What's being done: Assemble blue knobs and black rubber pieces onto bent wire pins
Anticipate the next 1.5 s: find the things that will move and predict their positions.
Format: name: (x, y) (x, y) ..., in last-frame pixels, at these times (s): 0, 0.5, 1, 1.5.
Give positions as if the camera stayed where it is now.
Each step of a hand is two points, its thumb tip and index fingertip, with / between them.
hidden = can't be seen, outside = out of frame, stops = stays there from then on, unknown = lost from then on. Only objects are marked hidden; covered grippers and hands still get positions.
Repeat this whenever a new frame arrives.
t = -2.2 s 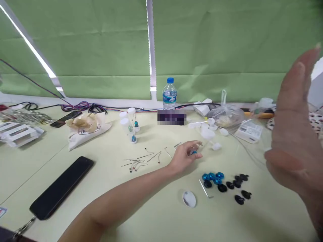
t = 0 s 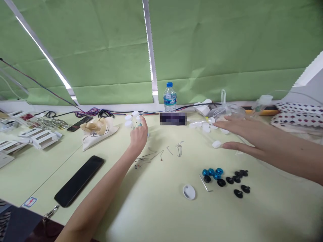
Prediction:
empty clear tube with white cap: (210, 137) (210, 137) (204, 136) (197, 142)
left hand: (117, 130)/(114, 117) (114, 129)/(114, 114) (142, 165)/(147, 156) (150, 168)/(146, 155)
right hand: (198, 147)/(188, 127) (193, 132)/(188, 121) (180, 141)/(182, 139) (169, 147)/(171, 143)

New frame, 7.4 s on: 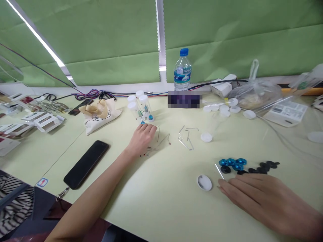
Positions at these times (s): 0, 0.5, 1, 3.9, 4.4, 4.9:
bent wire pin with bead tip: (165, 139) (173, 155) (173, 152) (195, 162) (186, 158) (186, 158)
left hand: (125, 132)/(129, 135) (138, 149)/(143, 152) (120, 140)/(120, 144) (158, 165)/(154, 160) (167, 190)/(166, 153) (167, 185)/(163, 155)

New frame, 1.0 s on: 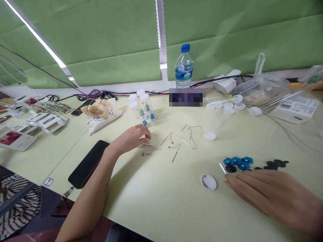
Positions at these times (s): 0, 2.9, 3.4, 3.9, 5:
shiny blue knob: hidden hidden hidden (233, 162) (219, 173)
bent wire pin with bead tip: (177, 151) (200, 162) (191, 158) stops
left hand: (122, 139)/(122, 144) (161, 165)/(156, 159) (171, 190)/(169, 152) (171, 184)/(166, 155) (171, 204)/(177, 161)

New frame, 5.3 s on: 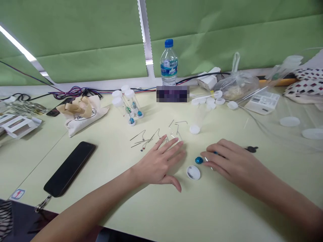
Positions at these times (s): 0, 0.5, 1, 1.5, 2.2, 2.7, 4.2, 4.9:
bent wire pin with bead tip: hidden hidden hidden (181, 167) (205, 148) (203, 148) (199, 154) (198, 155)
silver hex key: (208, 163) (208, 163) (208, 163) (208, 163) (208, 163) (208, 163) (208, 163) (207, 150)
left hand: (156, 195)/(160, 153) (126, 136)/(129, 137) (130, 143)/(131, 148) (152, 170)/(153, 173) (155, 165)/(155, 158) (154, 164)/(156, 158) (130, 138)/(133, 138) (113, 129)/(115, 133)
right hand: (183, 160)/(179, 159) (181, 159)/(175, 154) (184, 156)/(178, 153) (176, 177)/(168, 171) (182, 157)/(183, 160) (184, 156)/(182, 161) (198, 166)/(188, 168) (191, 155)/(188, 154)

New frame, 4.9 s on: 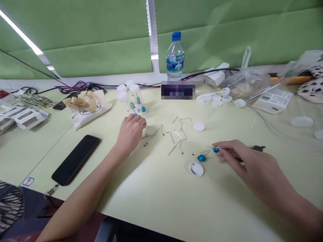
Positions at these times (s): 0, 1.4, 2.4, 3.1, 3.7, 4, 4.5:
silver hex key: (215, 147) hidden (190, 164) (190, 163) (189, 166) (190, 166) (192, 167)
left hand: (117, 125)/(119, 129) (172, 174)/(168, 164) (171, 174)/(166, 166) stops

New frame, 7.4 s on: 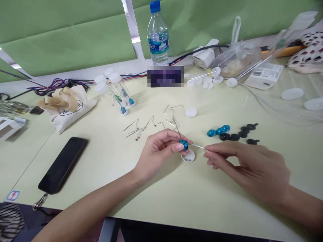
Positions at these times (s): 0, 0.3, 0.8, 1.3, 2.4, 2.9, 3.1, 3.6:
shiny blue knob: (184, 145) (187, 146) (188, 147) (187, 147) (187, 137) (183, 141) (180, 136) (181, 136)
bent wire pin with bead tip: (176, 124) (176, 130) (181, 132) (183, 134) (189, 122) (177, 134) (180, 127) (181, 121)
silver hex key: (198, 147) (199, 149) (199, 150) (199, 149) (202, 141) (201, 144) (203, 141) (196, 137)
left hand: (159, 144)/(161, 144) (160, 147)/(163, 145) (163, 150)/(166, 148) (164, 153)/(166, 151) (159, 146)/(158, 148) (161, 151)/(163, 153) (159, 147)/(159, 149) (159, 148)/(156, 147)
right hand: (188, 151)/(184, 155) (185, 152)/(182, 157) (185, 154)/(182, 160) (185, 158)/(176, 158) (180, 155)/(172, 154) (177, 148)/(178, 162) (178, 150)/(170, 143) (180, 145)/(169, 149)

